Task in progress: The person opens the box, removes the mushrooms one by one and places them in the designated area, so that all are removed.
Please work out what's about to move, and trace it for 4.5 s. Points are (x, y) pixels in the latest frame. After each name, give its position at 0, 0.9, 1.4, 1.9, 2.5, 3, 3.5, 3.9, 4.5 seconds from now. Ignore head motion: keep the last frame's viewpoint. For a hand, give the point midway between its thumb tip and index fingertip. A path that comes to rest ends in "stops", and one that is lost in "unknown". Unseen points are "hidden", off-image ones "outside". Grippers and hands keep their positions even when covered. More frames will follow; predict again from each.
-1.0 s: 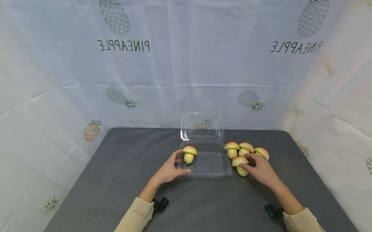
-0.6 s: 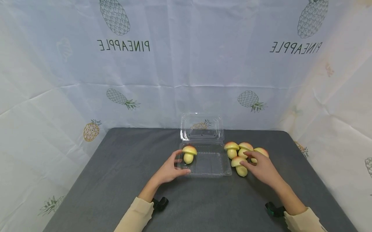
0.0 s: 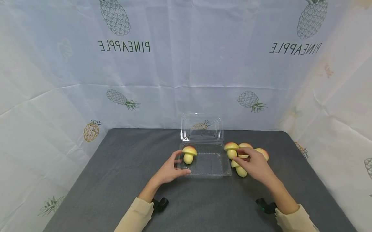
right hand: (235, 156) (216, 150) (207, 150) (201, 149) (194, 147) (191, 149) (188, 151) (188, 152) (191, 152)

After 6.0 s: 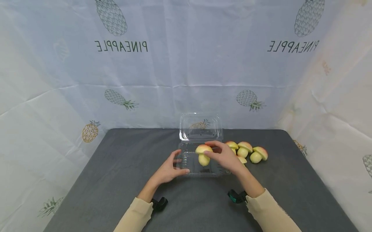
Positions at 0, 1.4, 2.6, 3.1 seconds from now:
yellow toy mushroom with reddish cap: (204, 155) (226, 160) (253, 159) (255, 164)
right hand: (205, 149) (229, 155) (257, 154) (259, 159)

